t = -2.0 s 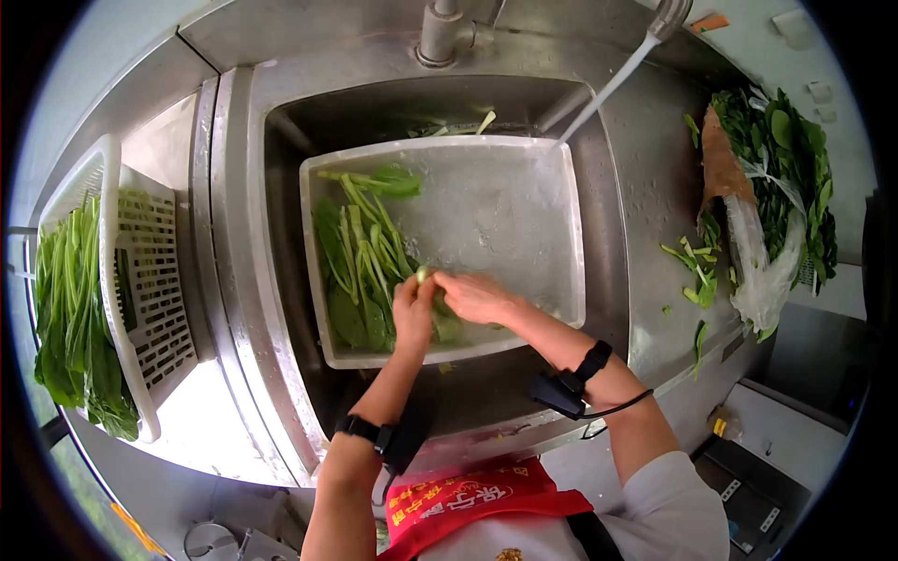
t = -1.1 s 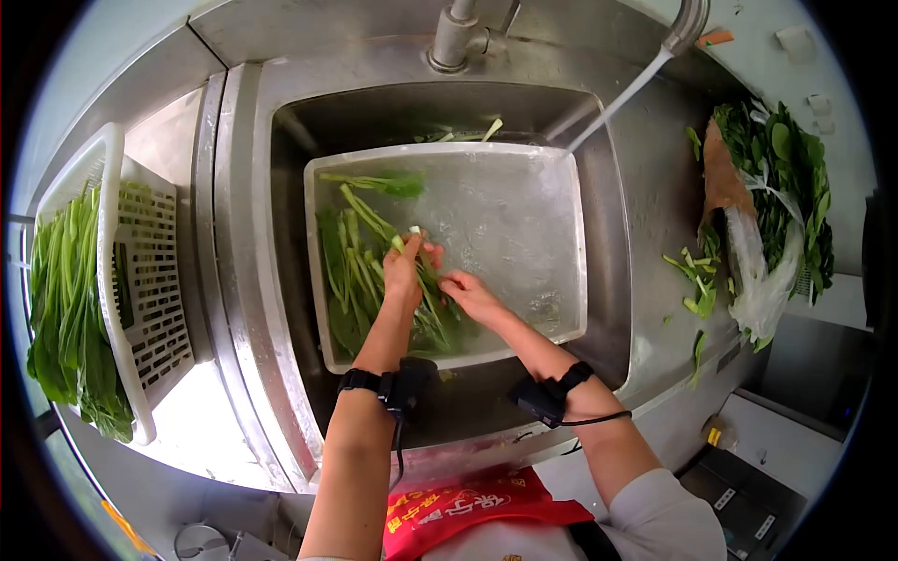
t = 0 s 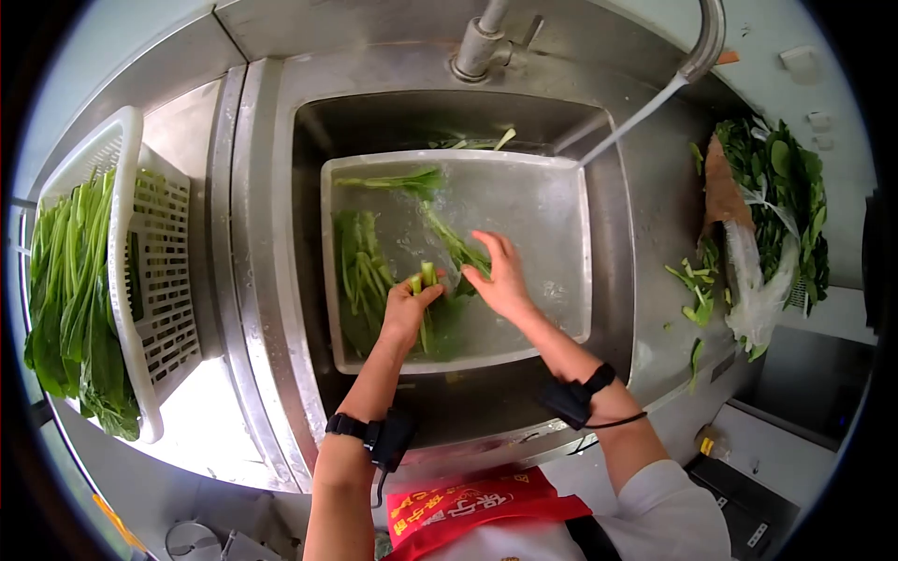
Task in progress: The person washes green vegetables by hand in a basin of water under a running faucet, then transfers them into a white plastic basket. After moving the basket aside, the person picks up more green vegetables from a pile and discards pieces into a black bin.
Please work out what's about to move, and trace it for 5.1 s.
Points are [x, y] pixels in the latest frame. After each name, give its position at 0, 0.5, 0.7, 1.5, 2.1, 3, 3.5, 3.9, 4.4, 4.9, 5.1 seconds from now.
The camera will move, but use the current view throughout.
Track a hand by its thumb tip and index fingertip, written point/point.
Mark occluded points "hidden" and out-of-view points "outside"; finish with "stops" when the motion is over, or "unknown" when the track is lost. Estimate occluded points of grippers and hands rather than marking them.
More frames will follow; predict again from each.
bunch of leafy greens: [429, 309] [446, 319] [435, 318] [446, 315] [431, 318] [445, 308] [434, 321] [415, 330] [432, 317] [446, 319] [427, 342]
leafy green stalk: [456, 245] [491, 261] [491, 261] [470, 305] hidden hidden hidden hidden hidden hidden hidden
leafy green stalk: hidden hidden hidden hidden [385, 240] [385, 240] [385, 240] [438, 257] [515, 273] hidden hidden
left hand: [439, 288]/[440, 271] [457, 285]/[453, 280] [442, 271]/[439, 269] [461, 285]/[461, 280] [414, 293]/[412, 292] [455, 281]/[454, 278] [417, 289]/[415, 288] [403, 297]/[403, 297] [436, 275]/[434, 266] [431, 280]/[424, 276] [414, 314]/[400, 309]
right hand: [472, 261]/[481, 231] [616, 256]/[605, 238] [567, 243]/[564, 223] [466, 245]/[456, 256] [433, 247]/[428, 237] [458, 272]/[444, 257] [398, 234]/[399, 211] [461, 243]/[464, 211] [527, 241]/[522, 210] [441, 252]/[434, 232] [376, 256]/[381, 219]

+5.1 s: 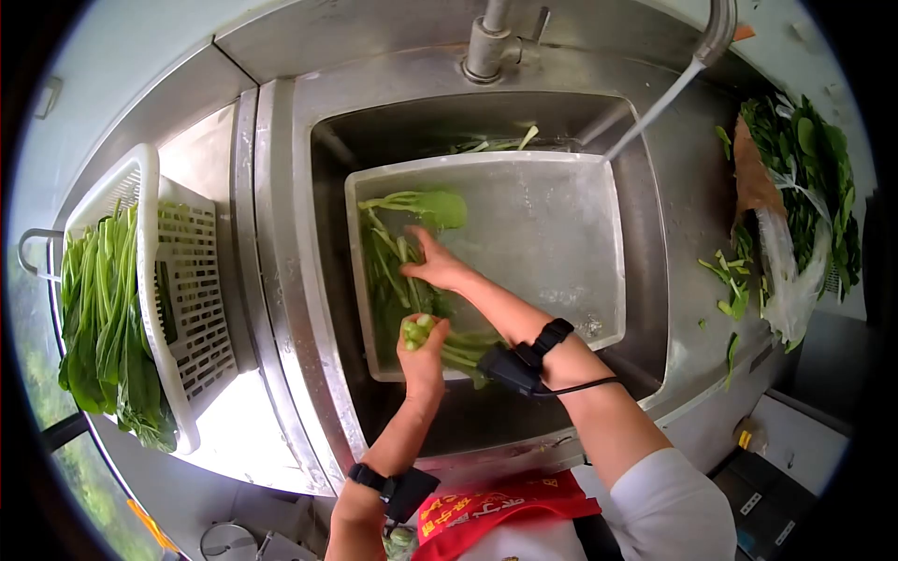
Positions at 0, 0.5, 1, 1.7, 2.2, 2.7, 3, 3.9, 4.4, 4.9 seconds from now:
bunch of leafy greens: [457, 351] [456, 347] [469, 328] [461, 324] [460, 322] [471, 320] [487, 330] [450, 376] [424, 386] [424, 383]
leafy green stalk: [415, 273] [501, 275] [530, 273] hidden hidden hidden hidden hidden hidden hidden
broad-leaved green stalk: [417, 205] [417, 205] [417, 205] [404, 218] [483, 293] hidden hidden hidden hidden hidden
leafy green stalk: hidden hidden hidden hidden [391, 242] [493, 295] [513, 314] hidden hidden hidden
small handful of green leaves: hidden hidden hidden hidden hidden hidden hidden [409, 281] [462, 290] [460, 286]
left hand: [443, 324]/[430, 319] [445, 313]/[436, 298] [460, 283]/[452, 272] [443, 289]/[437, 280] [444, 285]/[434, 259] [478, 294]/[476, 261] [505, 310]/[512, 287] [441, 368]/[433, 340] [410, 383]/[398, 355] [409, 382]/[396, 355]
right hand: [405, 265]/[408, 228] [504, 231]/[499, 222] [546, 217]/[525, 224] [429, 236]/[424, 207] [458, 266]/[457, 239] [470, 260]/[459, 246] [504, 270]/[514, 269] [409, 240]/[427, 219] [462, 220]/[460, 221] [449, 235]/[445, 244]

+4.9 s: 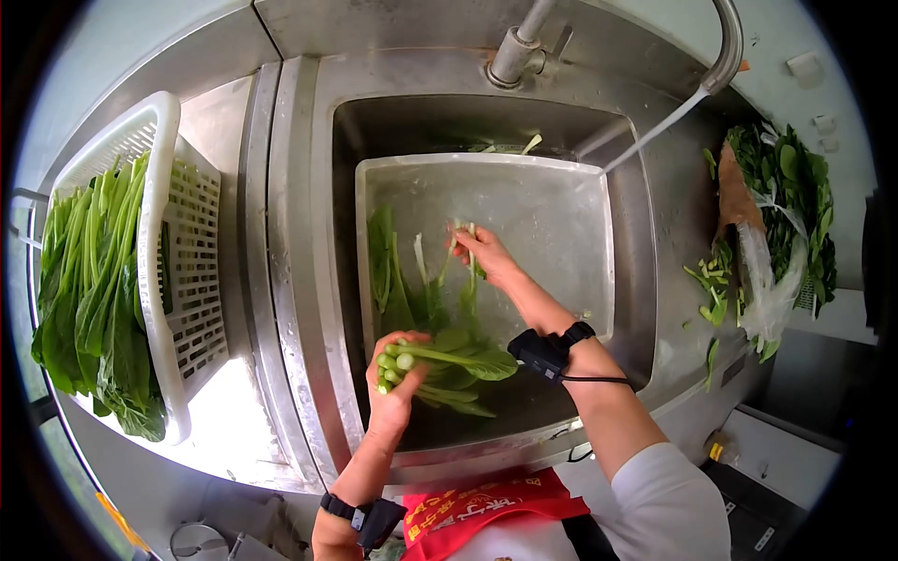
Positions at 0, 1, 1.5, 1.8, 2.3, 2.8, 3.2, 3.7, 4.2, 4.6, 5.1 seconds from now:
bunch of leafy greens: [439, 367] [437, 386] [430, 379] [430, 381] [427, 380] [429, 375] [437, 372] [482, 304] [504, 285] [492, 290] [466, 312]
small handful of green leaves: [467, 278] [454, 274] [451, 276] [469, 269] [464, 275] [445, 250] [436, 266] [546, 293] [541, 270] hidden hidden
leafy green stalk: [384, 264] [384, 264] [384, 264] [384, 264] [384, 264] [384, 264] [384, 264] [384, 264] [384, 264] [384, 264] [468, 218]
left hand: [424, 366]/[412, 338] [426, 395]/[413, 367] [419, 390]/[404, 362] [419, 390]/[406, 362] [421, 389]/[407, 361] [418, 386]/[402, 358] [423, 379]/[408, 349] [467, 268]/[463, 242] [497, 250]/[489, 228] [500, 260]/[489, 250] [460, 291]/[450, 277]
right hand: [457, 229]/[452, 238] [446, 217]/[444, 214] [445, 223]/[437, 221] [465, 204]/[464, 211] [395, 291]/[377, 281] [395, 298]/[381, 293] [420, 268]/[413, 251] [513, 253]/[509, 243] [503, 230]/[492, 229] [497, 232]/[493, 218] [421, 209]/[426, 182]

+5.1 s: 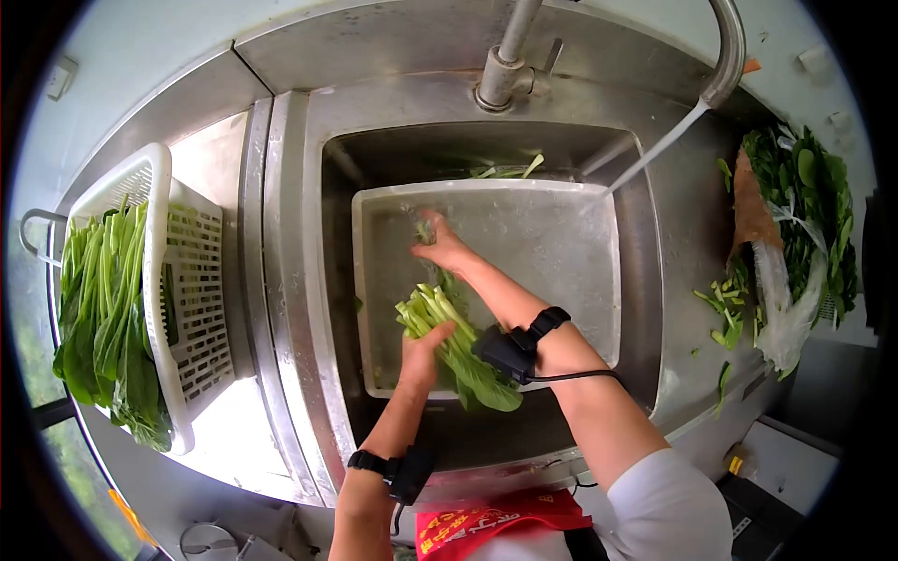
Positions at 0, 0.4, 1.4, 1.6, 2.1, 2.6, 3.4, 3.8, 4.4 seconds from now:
bunch of leafy greens: [456, 345] [446, 338] [495, 311] [494, 311] [497, 306] [506, 306] [558, 315] [553, 317] [548, 320]
leafy green stalk: [439, 264] [498, 270] [567, 264] hidden hidden hidden hidden hidden hidden
loose green leaf: hidden hidden hidden hidden hidden hidden [450, 300] [422, 303] [381, 307]
left hand: [450, 324]/[442, 309] [436, 314]/[431, 301] [496, 286]/[492, 273] [496, 282]/[490, 270] [494, 287]/[486, 274] [516, 294]/[483, 267] [444, 313]/[444, 311] [476, 312]/[468, 302] [432, 361]/[438, 360]
right hand: [415, 240]/[421, 212] [507, 236]/[499, 218] [527, 251]/[522, 237] [509, 253]/[499, 243] [509, 243]/[500, 235] [511, 282]/[507, 238] [567, 287]/[555, 255] [556, 288]/[546, 253] [550, 291]/[538, 255]

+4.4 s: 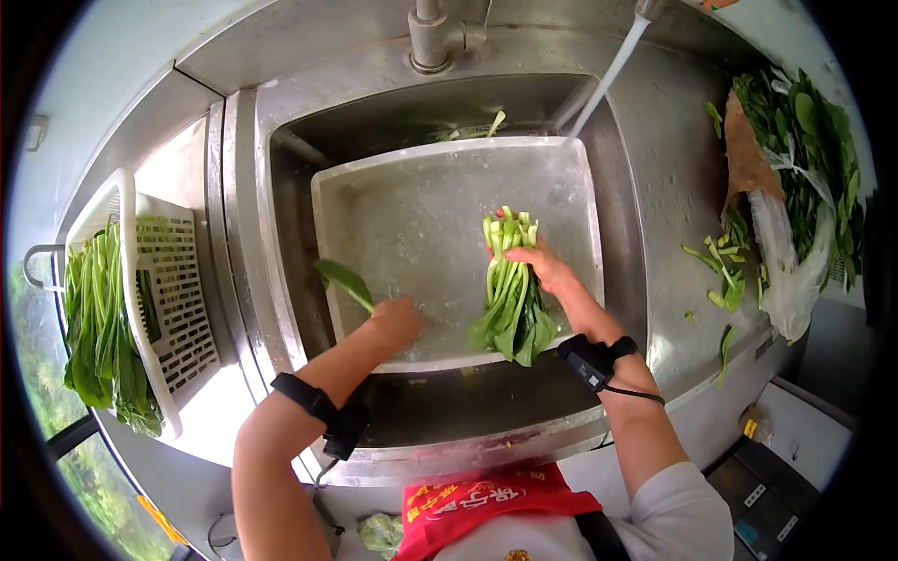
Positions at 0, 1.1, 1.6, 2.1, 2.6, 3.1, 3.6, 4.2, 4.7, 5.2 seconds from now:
bunch of leafy greens: [512, 285] [518, 283] [511, 286] [472, 282] [460, 281] [466, 277] [486, 318] [248, 424] hidden [75, 322]
loose green leaf: [347, 283] [409, 276] [370, 275] hidden hidden hidden hidden hidden hidden hidden
left hand: [401, 334]/[408, 332] [419, 244]/[422, 245] [444, 248]/[440, 243] [438, 236]/[429, 223] [410, 248]/[402, 243] [469, 260]/[461, 250] [529, 334]/[470, 265] [233, 417]/[213, 378] unknown
right hand: [509, 254]/[497, 216] [514, 251]/[504, 215] [503, 255]/[494, 218] [465, 257]/[477, 208] [459, 270]/[472, 219] [470, 264]/[467, 251] [508, 406]/[471, 211] [426, 411]/[431, 327] [422, 426]/[427, 392] [442, 416]/[445, 394]

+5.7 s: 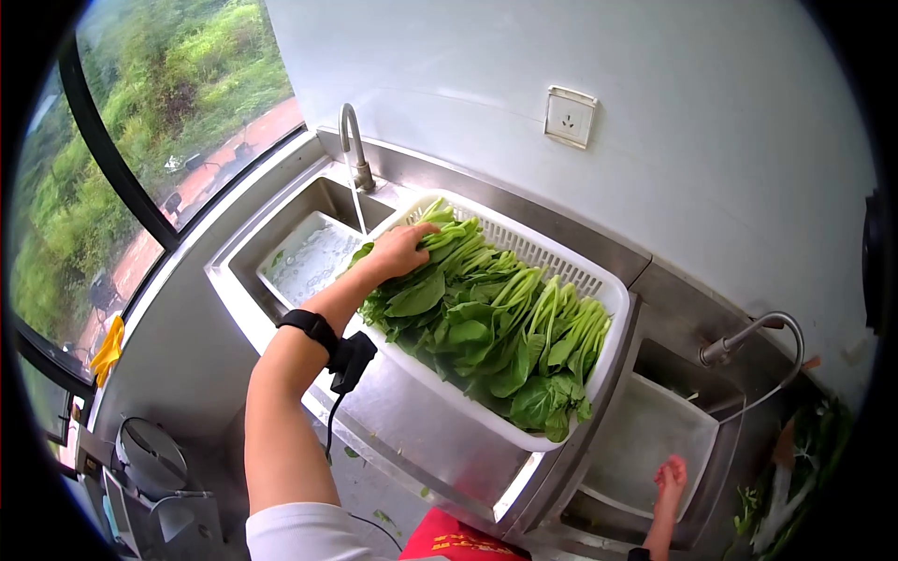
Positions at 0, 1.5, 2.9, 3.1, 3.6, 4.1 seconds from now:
green vegetable scraps: [745, 508] [745, 508] outside outside hidden hidden
left hand: [423, 252]/[438, 226] [612, 542]/[608, 541] outside/[729, 559] outside unknown
right hand: [667, 467]/[671, 459] outside unknown

